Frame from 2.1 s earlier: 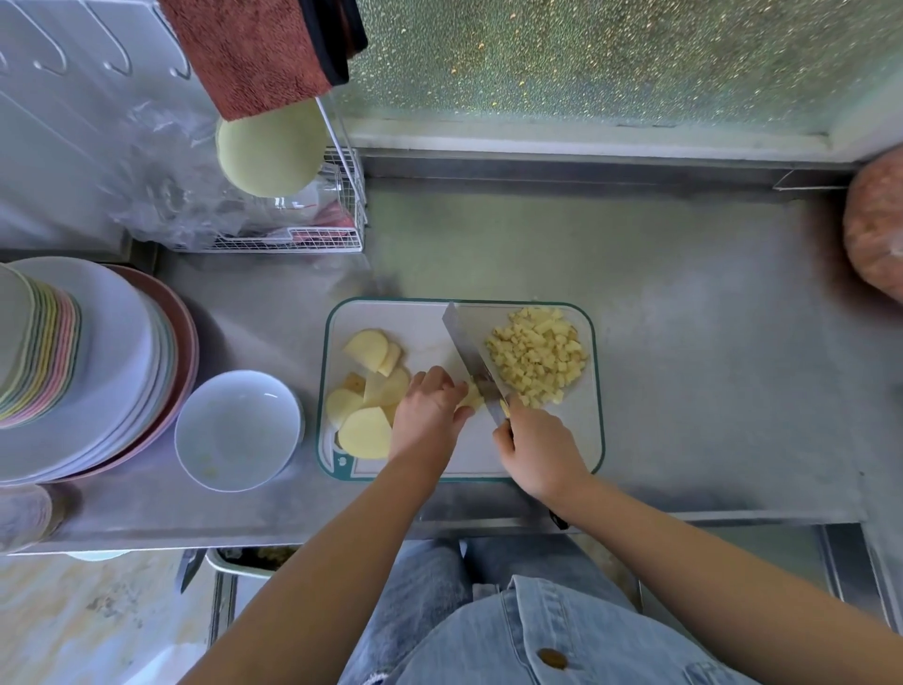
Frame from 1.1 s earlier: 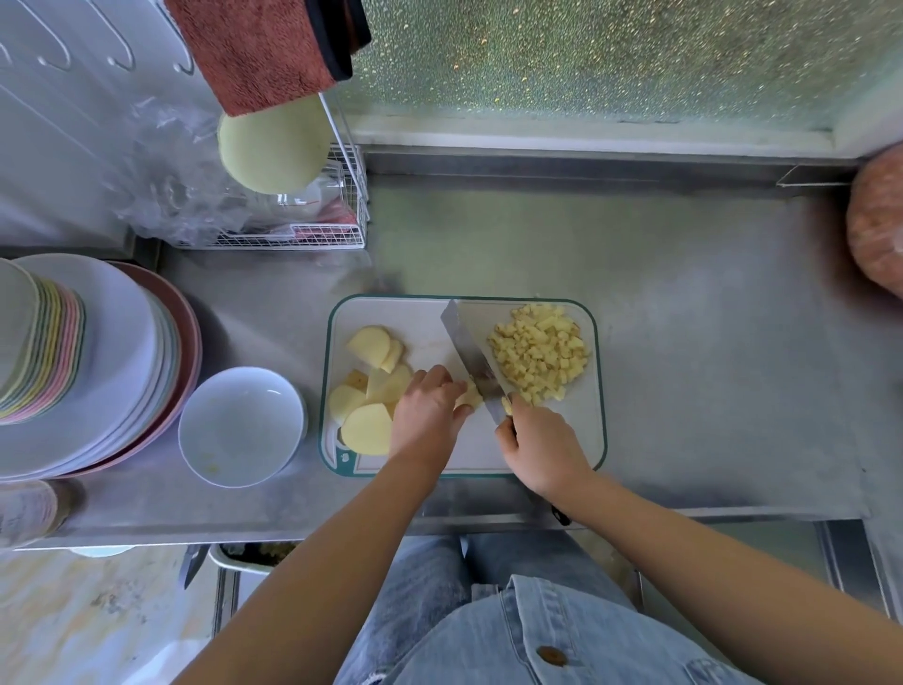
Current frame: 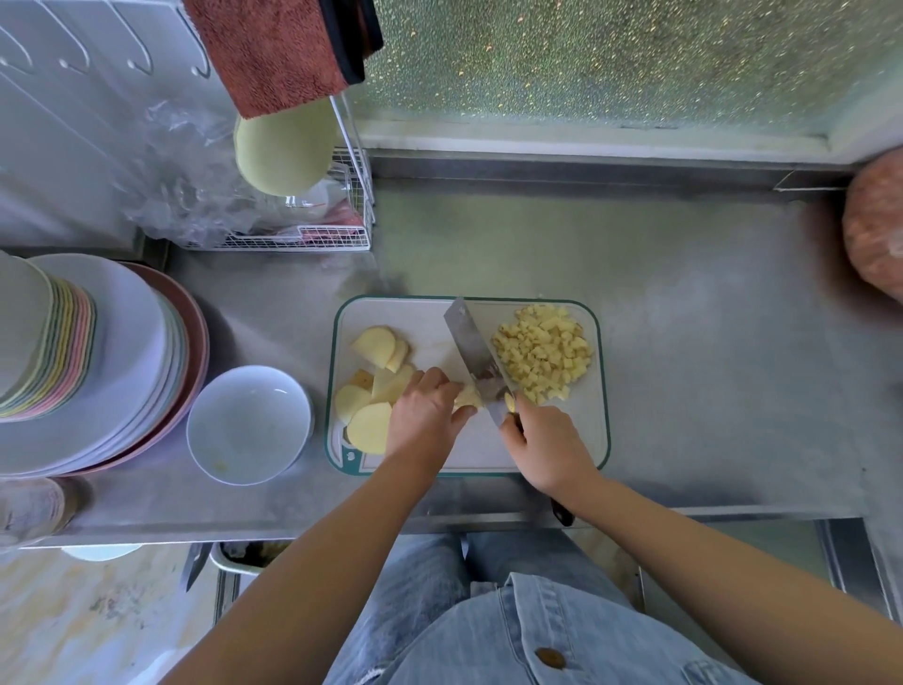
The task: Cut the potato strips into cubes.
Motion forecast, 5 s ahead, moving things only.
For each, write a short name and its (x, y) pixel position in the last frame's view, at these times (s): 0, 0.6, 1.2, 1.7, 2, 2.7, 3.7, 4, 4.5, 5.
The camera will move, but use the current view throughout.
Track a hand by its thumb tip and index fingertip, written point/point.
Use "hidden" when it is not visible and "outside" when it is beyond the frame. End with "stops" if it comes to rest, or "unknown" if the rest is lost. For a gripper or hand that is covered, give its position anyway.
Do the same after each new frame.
cleaver with black handle: (487, 371) (471, 383) (470, 385) (481, 380) (460, 386) (515, 387) (504, 364) (511, 375) (499, 374) (483, 372)
bunch of potato strips: (467, 395) (462, 404) (459, 404) (458, 406) (486, 388) hidden hidden hidden hidden hidden
left hand: (467, 417)/(455, 396) (463, 426)/(449, 409) (454, 427)/(439, 414) (453, 426)/(442, 411) (439, 416)/(428, 397) (444, 424)/(431, 402) (487, 363)/(507, 368) (482, 359)/(500, 369) (477, 362)/(491, 372) (461, 364)/(474, 377)
right hand: (509, 415)/(517, 425) (494, 425)/(496, 425) (495, 420)/(500, 431) (500, 418)/(503, 429) (489, 434)/(495, 446) (541, 415)/(552, 430) (551, 413)/(531, 370) (552, 378)/(531, 346) (522, 371)/(503, 340) (524, 392)/(485, 370)

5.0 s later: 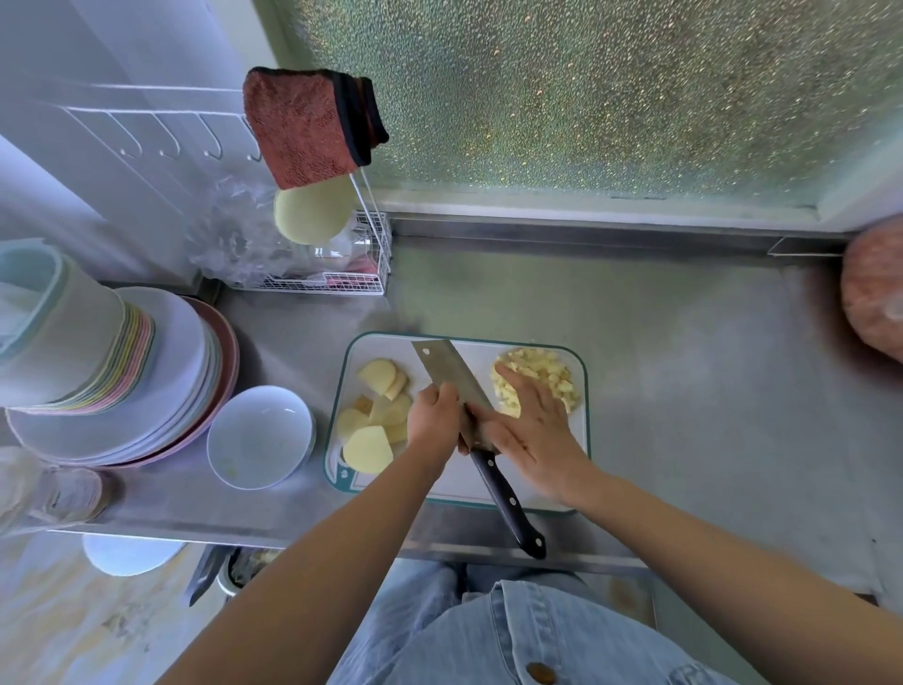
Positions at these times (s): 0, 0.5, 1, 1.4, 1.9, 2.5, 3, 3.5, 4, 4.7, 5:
cleaver with black handle: (466, 404) (446, 390) (454, 391) (453, 392) (471, 409) (470, 397) (467, 395) (482, 405) (491, 407) stops
thick potato slice: (367, 449) (367, 449) (387, 441) (391, 429) (454, 441) (444, 437) (444, 437) (444, 437) (450, 445) (456, 464) (455, 458)
thick potato slice: hidden hidden hidden hidden (364, 450) (382, 448) (378, 443) (443, 422) (445, 436) (467, 450) (455, 451)
left hand: (447, 395)/(457, 407) (427, 383)/(441, 395) (367, 439)/(366, 406) (396, 424)/(388, 415) (434, 458)/(441, 443) (367, 454)/(365, 422) (382, 445)/(385, 435) (441, 413)/(459, 399) (439, 446)/(459, 407) (458, 440)/(455, 443) (452, 437)/(448, 421)
right hand: (493, 420)/(468, 402) (470, 436)/(461, 396) (469, 423)/(470, 420) (469, 424)/(470, 426) (489, 443)/(489, 448) (484, 431)/(487, 442) (483, 426)/(488, 437) (499, 436)/(510, 447) (509, 440)/(528, 455) (509, 444)/(523, 459) (508, 446)/(518, 458)

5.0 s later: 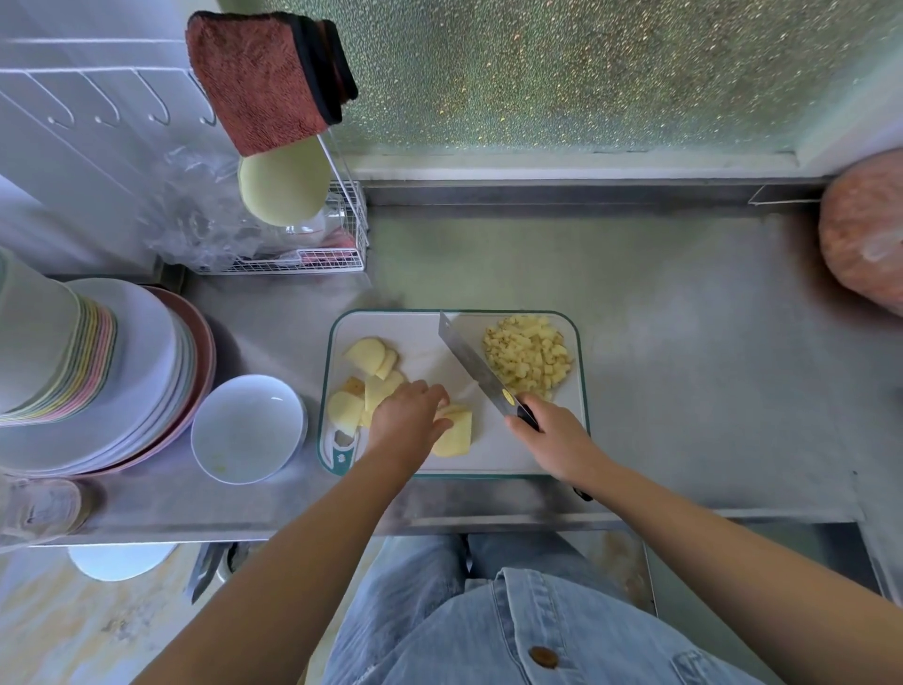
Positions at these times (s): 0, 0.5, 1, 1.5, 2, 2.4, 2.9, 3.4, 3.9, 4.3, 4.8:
cleaver with black handle: (488, 381) (492, 386) (501, 385) (505, 387) (552, 370) (551, 364) (516, 382) (501, 385) (501, 389) (516, 388) (504, 400)
thick potato slice: (454, 432) (461, 429) (458, 419) (471, 410) (477, 409) (483, 409) (475, 412) (464, 419) (460, 416) (457, 418) (474, 408)
thick potato slice: (453, 425) (459, 425) (457, 414) (469, 406) (471, 407) (472, 407) (473, 407) (462, 415) (459, 411) (455, 415) (472, 404)
left hand: (450, 411)/(443, 395) (457, 439)/(469, 394) (465, 429)/(445, 384) (475, 421)/(456, 376) (513, 393)/(511, 350) (499, 404)/(487, 354) (469, 424)/(463, 386) (461, 433)/(454, 389) (468, 417)/(454, 373) (461, 431)/(446, 381) (467, 418)/(459, 380)
right hand: (508, 415)/(519, 427) (512, 423)/(523, 436) (523, 423)/(518, 423) (528, 429)/(533, 442) (565, 407)/(568, 425) (567, 401)/(569, 419) (541, 414)/(543, 422) (529, 421)/(529, 429) (530, 424)/(543, 438) (539, 423)/(553, 438) (534, 441)/(547, 452)

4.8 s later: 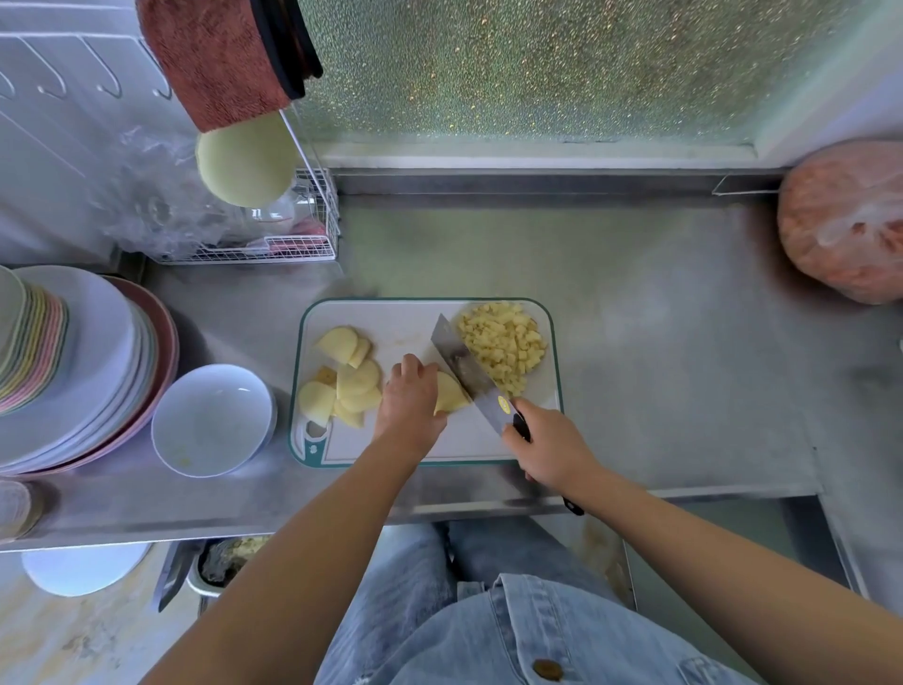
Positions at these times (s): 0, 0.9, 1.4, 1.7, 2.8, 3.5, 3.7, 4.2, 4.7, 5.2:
cleaver with black handle: (478, 384) (468, 384) (459, 381) (460, 377) (458, 377) (448, 379) (444, 375) (442, 378) (437, 374) (435, 383)
left hand: (443, 405)/(433, 367) (435, 387)/(421, 381) (435, 387)/(420, 384) (436, 387)/(422, 383) (436, 386)/(420, 380) (419, 389)/(417, 392) (422, 389)/(418, 393) (418, 394)/(417, 399) (420, 397)/(419, 400) (417, 398)/(420, 409)
right hand: (509, 424)/(522, 434) (491, 411)/(490, 414) (481, 416)/(484, 409) (477, 413)/(479, 407) (474, 410)/(479, 410) (467, 408)/(468, 410) (462, 406)/(466, 409) (465, 401)/(472, 408) (453, 402)/(461, 411) (455, 404)/(464, 413)

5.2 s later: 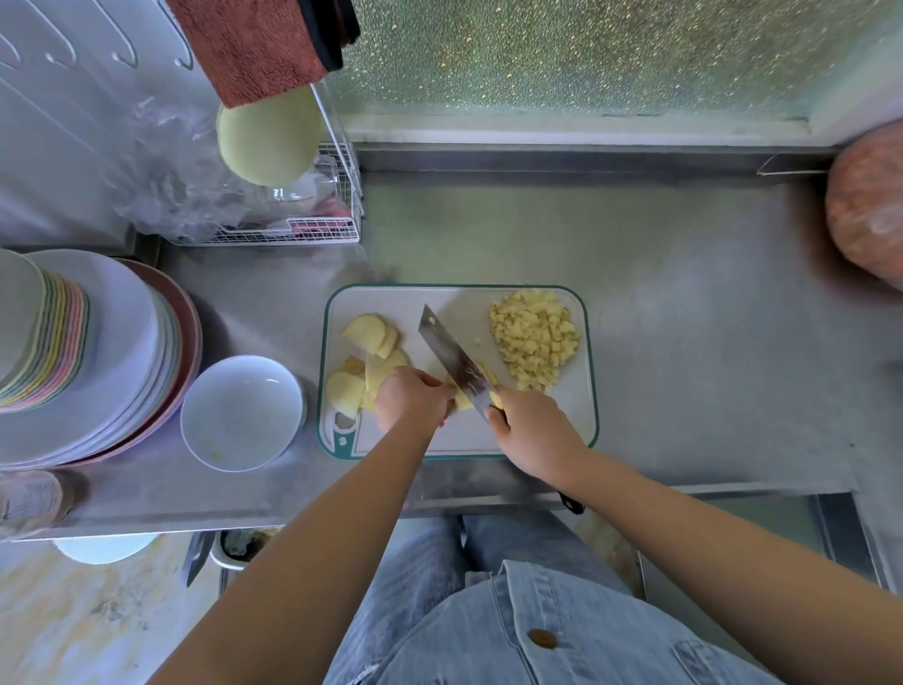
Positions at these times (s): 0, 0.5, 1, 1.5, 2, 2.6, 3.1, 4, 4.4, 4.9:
cleaver with black handle: (468, 377) (458, 372) (513, 333) (546, 349) (502, 360) (506, 362) (499, 359) (481, 360) (485, 359) (475, 364)
thick potato slice: (464, 393) (468, 385) (476, 381) (485, 388) (458, 398) (468, 383) stops
left hand: (448, 391)/(451, 403) (453, 391)/(448, 401) (458, 379)/(451, 367) (460, 386)/(499, 369) (447, 417)/(451, 376) (476, 395)/(459, 354) (468, 397)/(451, 367) (470, 394)/(456, 367) (471, 398)/(454, 368) (470, 394)/(457, 377)
right hand: (490, 399)/(497, 408) (479, 400)/(484, 404) (520, 362)/(536, 384) (555, 378)/(573, 398) (520, 392)/(545, 408) (525, 395)/(539, 411) (522, 389)/(530, 404) (502, 391)/(503, 396) (506, 388)/(516, 402) (501, 393)/(502, 399)

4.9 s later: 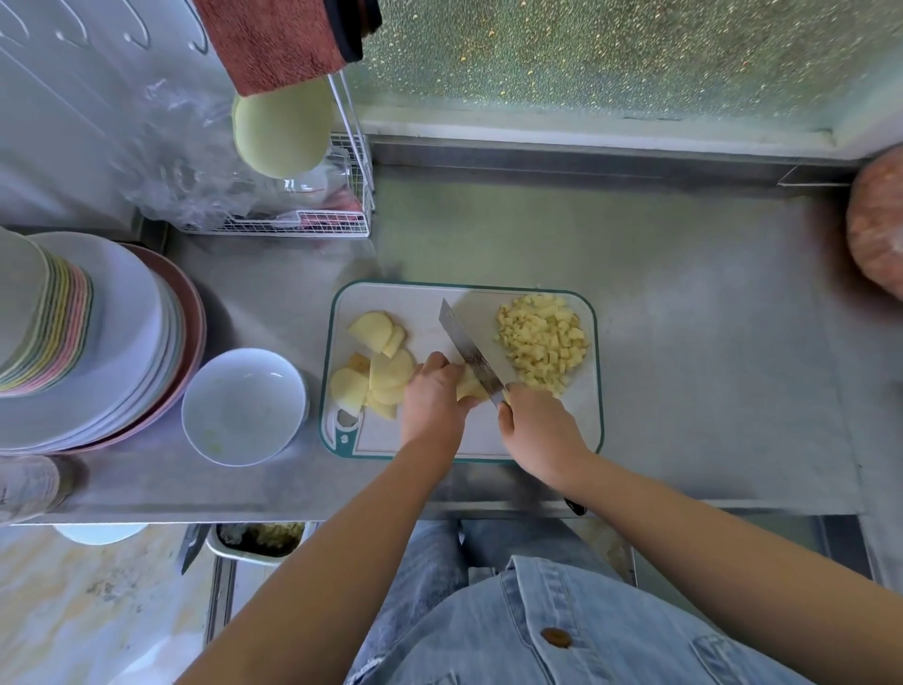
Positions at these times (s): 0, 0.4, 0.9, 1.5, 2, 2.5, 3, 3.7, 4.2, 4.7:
cleaver with black handle: (481, 367) (488, 358) (477, 367) (483, 361) (470, 372) (477, 376) (468, 373) (464, 376) (456, 369) (533, 334)
left hand: (474, 397)/(463, 379) (470, 400)/(455, 370) (466, 397)/(457, 377) (459, 387)/(447, 373) (457, 388)/(460, 384) (453, 390)/(446, 383) (453, 393)/(453, 388) (446, 394)/(452, 394) (448, 386)/(448, 390) (448, 377)/(450, 371)
right hand: (507, 398)/(507, 404) (507, 392)/(519, 410) (504, 396)/(505, 408) (504, 392)/(516, 413) (495, 404)/(499, 413) (502, 402)/(513, 416) (491, 405)/(499, 414) (489, 402)/(493, 415) (480, 395)/(488, 405) (538, 357)/(555, 380)

